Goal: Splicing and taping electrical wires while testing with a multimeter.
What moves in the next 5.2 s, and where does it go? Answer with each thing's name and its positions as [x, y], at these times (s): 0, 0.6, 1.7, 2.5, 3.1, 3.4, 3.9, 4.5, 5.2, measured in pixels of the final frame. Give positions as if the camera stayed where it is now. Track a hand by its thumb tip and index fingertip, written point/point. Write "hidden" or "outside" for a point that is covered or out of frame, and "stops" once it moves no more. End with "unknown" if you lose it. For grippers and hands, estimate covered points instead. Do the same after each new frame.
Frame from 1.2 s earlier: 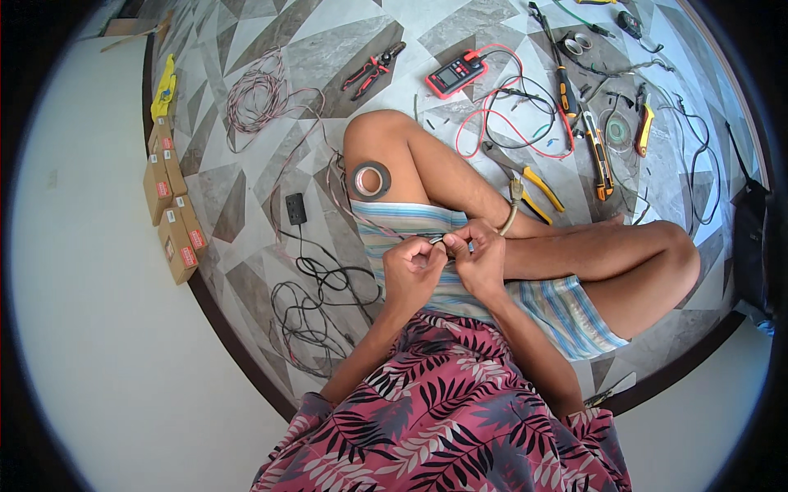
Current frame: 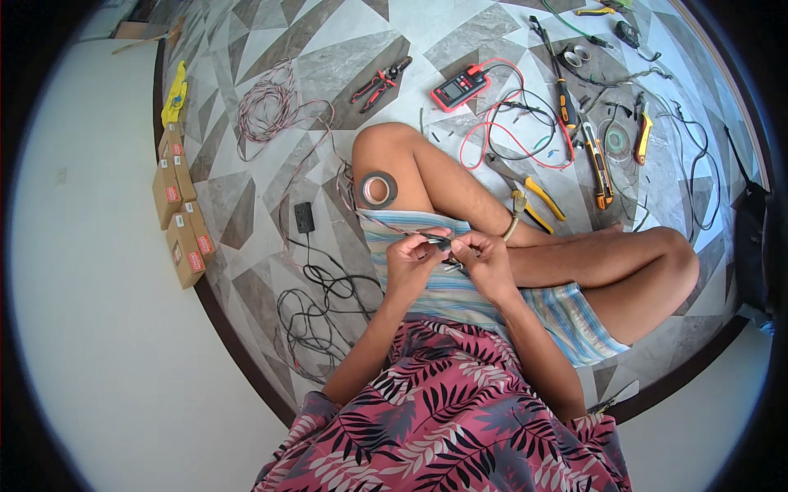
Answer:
spliced wire harness with black tape: [445, 244] [442, 248] [445, 247] [444, 248] [447, 246] [448, 246] [450, 245] [447, 245] [447, 260]
left hand: [447, 245]/[446, 231] [432, 228]/[435, 234] [441, 252]/[444, 220] [438, 248]/[436, 245] [441, 247]/[442, 234] [446, 250]/[451, 236] [445, 244]/[447, 243] [438, 248]/[444, 242] [431, 243]/[423, 221]
right hand: [450, 246]/[447, 253] [447, 249]/[450, 250] [452, 250]/[450, 253] [447, 251]/[450, 254] [451, 250]/[454, 250] [453, 252]/[455, 255] [452, 251]/[454, 253] [451, 248]/[455, 245] [462, 282]/[459, 243]

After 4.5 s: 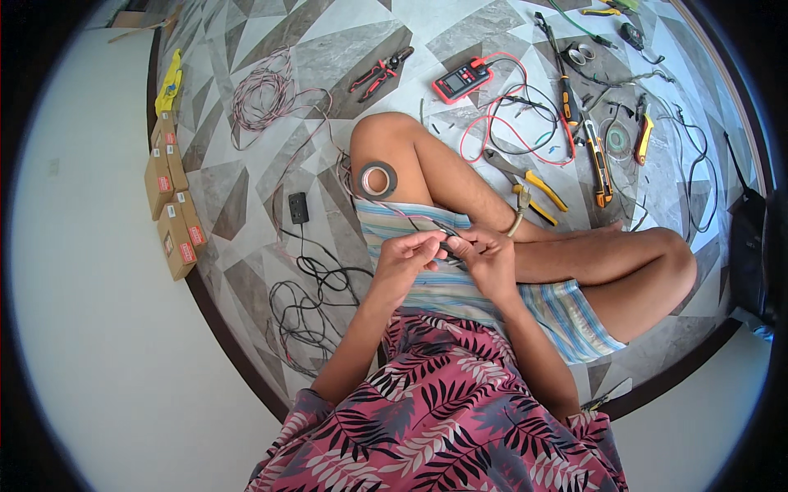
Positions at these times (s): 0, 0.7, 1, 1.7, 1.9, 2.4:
spliced wire harness with black tape: [446, 237] [446, 253] [465, 240] [447, 224] [442, 221] [447, 215]
left hand: [437, 241]/[443, 235] [432, 236]/[424, 213] [449, 245]/[458, 220] [438, 228]/[447, 228] [432, 230]/[435, 240] [439, 220]/[447, 218]
right hand: [450, 241]/[454, 238] [461, 276]/[459, 236] [489, 238]/[484, 227] [466, 224]/[464, 220] [466, 221]/[459, 215] [474, 224]/[461, 205]

